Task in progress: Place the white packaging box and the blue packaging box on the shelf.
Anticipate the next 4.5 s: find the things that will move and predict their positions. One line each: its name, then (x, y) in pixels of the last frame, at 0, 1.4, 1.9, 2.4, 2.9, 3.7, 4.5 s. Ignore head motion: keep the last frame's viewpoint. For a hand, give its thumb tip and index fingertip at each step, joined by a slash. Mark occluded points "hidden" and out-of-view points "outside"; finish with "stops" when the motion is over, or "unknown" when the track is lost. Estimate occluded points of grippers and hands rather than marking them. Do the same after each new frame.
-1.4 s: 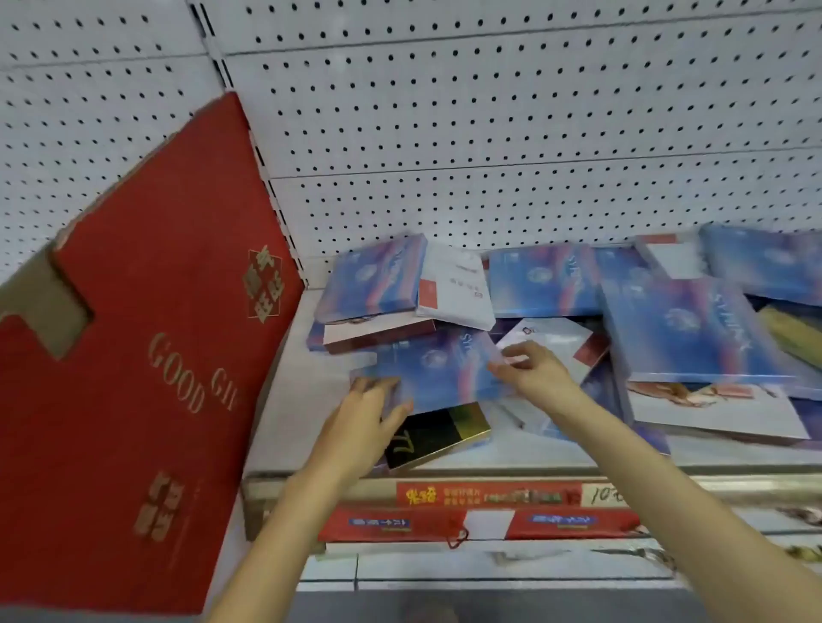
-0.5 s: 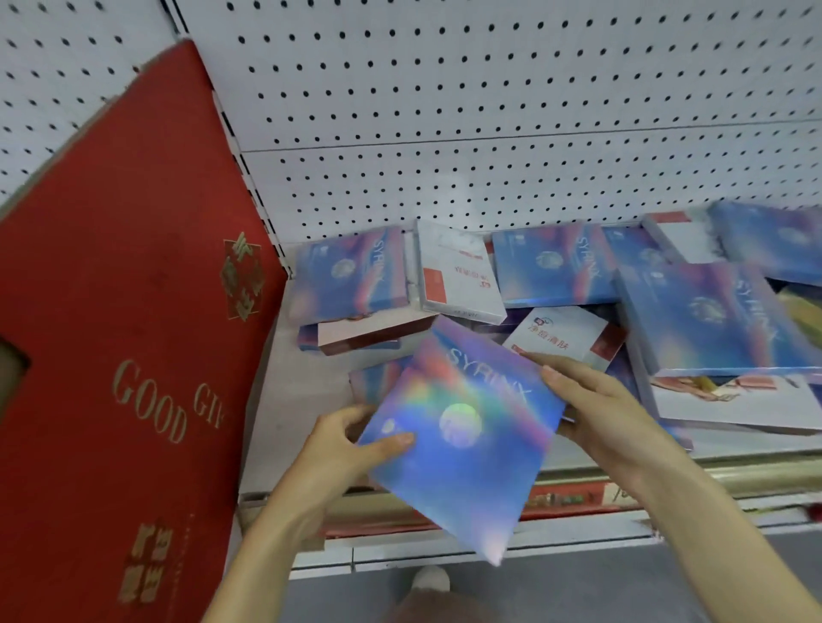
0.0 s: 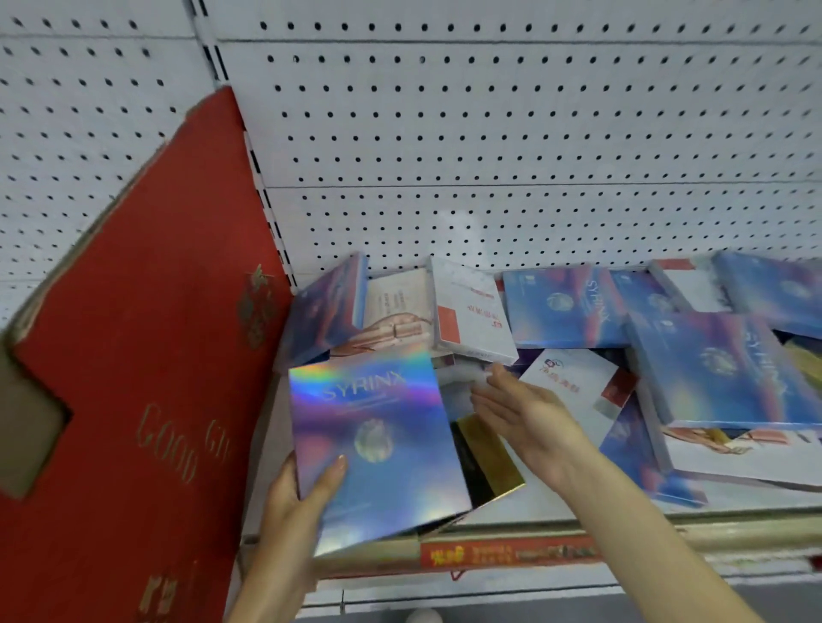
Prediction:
blue holographic SYRINX box: (376, 446) outside outside outside outside outside outside
white box with red corner stripe: (471, 311) outside outside outside outside outside outside
left hand: (349, 464)/(341, 433) outside outside outside outside outside outside
right hand: (489, 364)/(479, 379) outside outside outside outside outside outside

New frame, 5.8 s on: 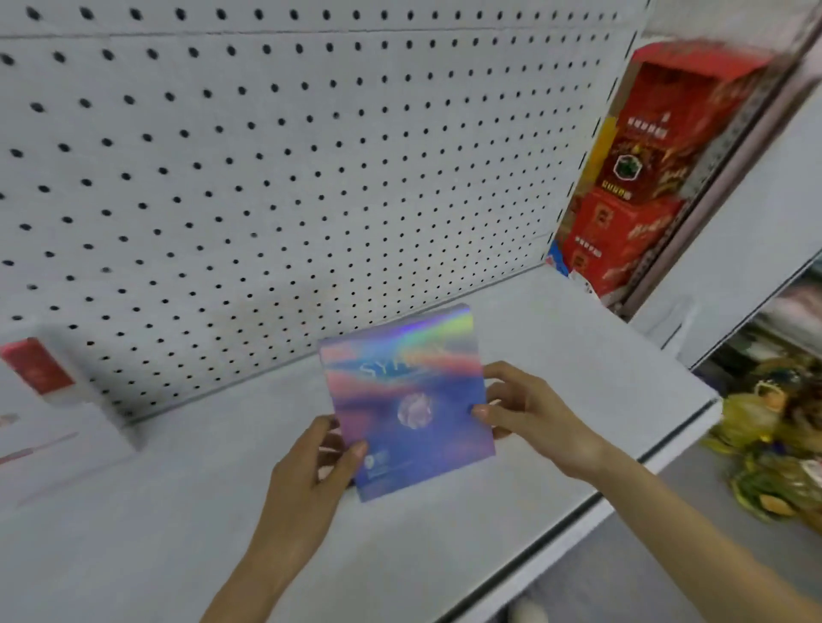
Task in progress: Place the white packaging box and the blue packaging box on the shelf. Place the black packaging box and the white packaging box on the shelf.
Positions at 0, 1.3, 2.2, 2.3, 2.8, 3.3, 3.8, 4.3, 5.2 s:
blue holographic SYRINX box: (408, 402) (535, 241) hidden hidden hidden hidden hidden hidden hidden
left hand: (369, 446)/(359, 430) (550, 381)/(516, 365) outside unknown
right hand: (472, 411)/(465, 388) (541, 261)/(541, 251) outside outside unknown

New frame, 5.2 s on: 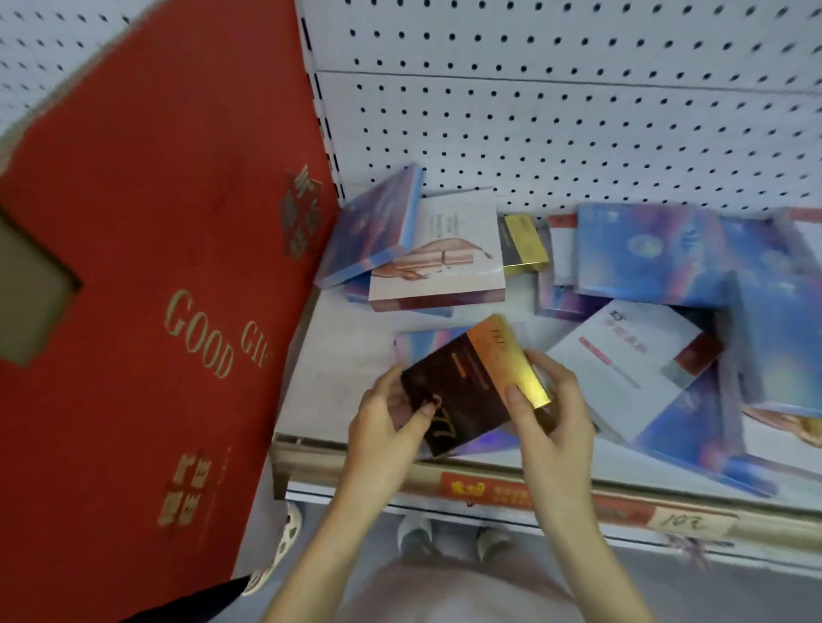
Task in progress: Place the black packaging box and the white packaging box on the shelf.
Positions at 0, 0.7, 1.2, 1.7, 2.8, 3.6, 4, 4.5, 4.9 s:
black and gold 377 box: (475, 383) (359, 360) (373, 358) (534, 365) outside outside outside outside outside
white box with rose-gold bottle picture: (439, 253) (441, 248) (517, 256) (815, 371) outside hidden outside outside outside
left hand: (429, 407)/(416, 365) (333, 371)/(337, 359) (342, 363)/(347, 355) (502, 365)/(508, 354) outside outside outside outside outside
right hand: (505, 383)/(522, 354) (485, 272)/(493, 275) (577, 290)/(571, 277) outside unknown

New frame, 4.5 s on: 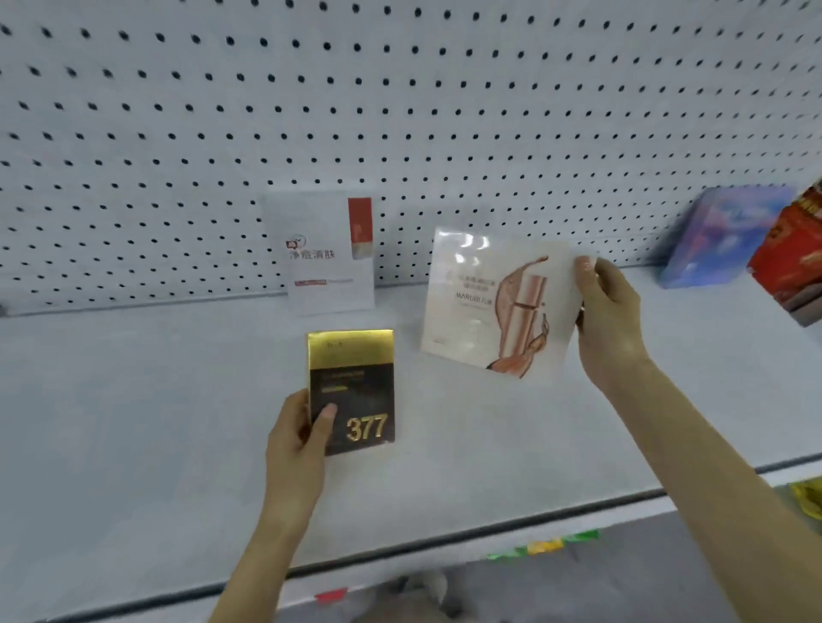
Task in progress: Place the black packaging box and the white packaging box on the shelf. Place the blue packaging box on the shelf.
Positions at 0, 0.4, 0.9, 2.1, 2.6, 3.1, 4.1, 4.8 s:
black and gold 377 box: (352, 389) (361, 382) (356, 380) (193, 275) stops
white box with rose-gold bottle picture: (503, 304) (480, 255) (471, 246) (429, 253) stops
left hand: (327, 406)/(332, 396) (339, 401)/(346, 391) (340, 398)/(346, 392) (95, 415)/(100, 390) (96, 422)/(108, 399) outside unknown
right hand: (583, 257)/(565, 265) (536, 208)/(531, 216) (502, 267)/(513, 248) (215, 292)/(216, 273) (218, 286)/(220, 276) (188, 323)/(218, 302) unknown

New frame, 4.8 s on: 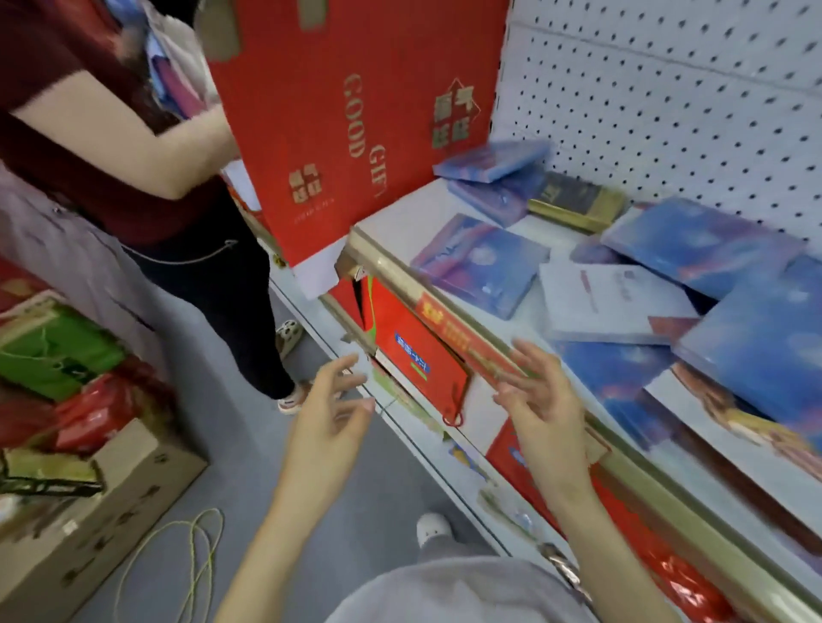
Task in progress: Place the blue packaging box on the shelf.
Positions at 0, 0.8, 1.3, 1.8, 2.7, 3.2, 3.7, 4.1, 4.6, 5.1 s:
blue holographic SYRINX box: (479, 262) (470, 249) (454, 221) (425, 207) (384, 238) (417, 280) (557, 595) outside hidden hidden
blue holographic SYRINX box: (492, 159) (492, 159) (492, 159) (492, 159) (509, 162) (572, 304) outside hidden hidden hidden
left hand: (368, 400)/(365, 356) (444, 239)/(444, 212) (413, 201)/(407, 179) (397, 192)/(406, 187) (354, 205)/(361, 208) (397, 229)/(418, 241) (545, 503)/(560, 496) outside unknown
right hand: (501, 387)/(508, 343) (497, 272)/(511, 281) (455, 261)/(489, 263) (441, 238)/(440, 243) (512, 169)/(514, 163) (663, 308)/(660, 284) outside unknown

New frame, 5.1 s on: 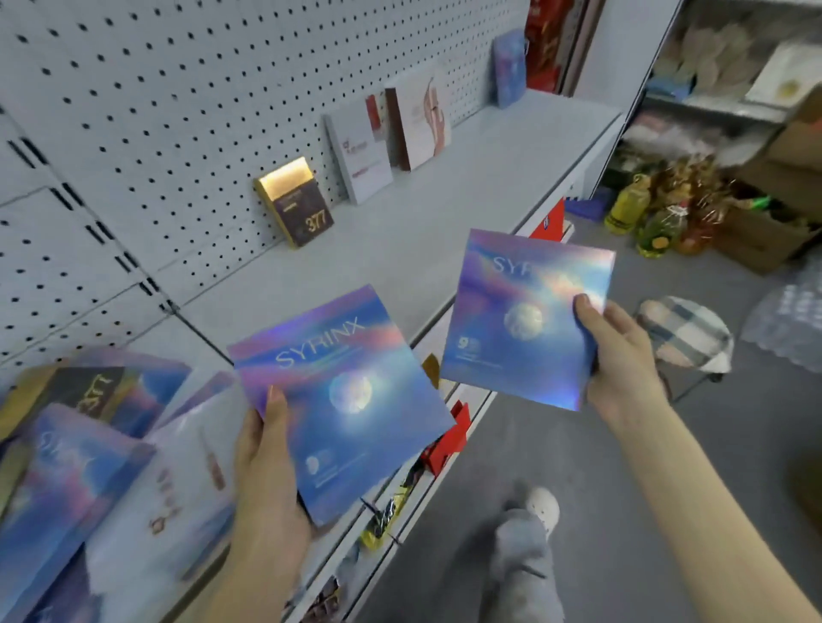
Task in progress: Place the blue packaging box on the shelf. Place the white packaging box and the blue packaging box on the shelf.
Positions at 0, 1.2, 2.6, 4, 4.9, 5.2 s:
blue holographic SYRINX box: (343, 399) (540, 100) (479, 81) (524, 51) hidden hidden
blue holographic SYRINX box: (528, 319) (636, 47) (566, 29) (573, 29) hidden hidden
left hand: (275, 387)/(289, 374) (511, 114)/(504, 119) (466, 104)/(450, 109) (589, 138)/(571, 135) (662, 432)/(660, 434) (543, 547)/(518, 568)
right hand: (575, 301)/(569, 299) (638, 53)/(618, 84) (553, 40)/(547, 47) (581, 117)/(571, 100) (609, 362)/(583, 349) (499, 447)/(456, 439)

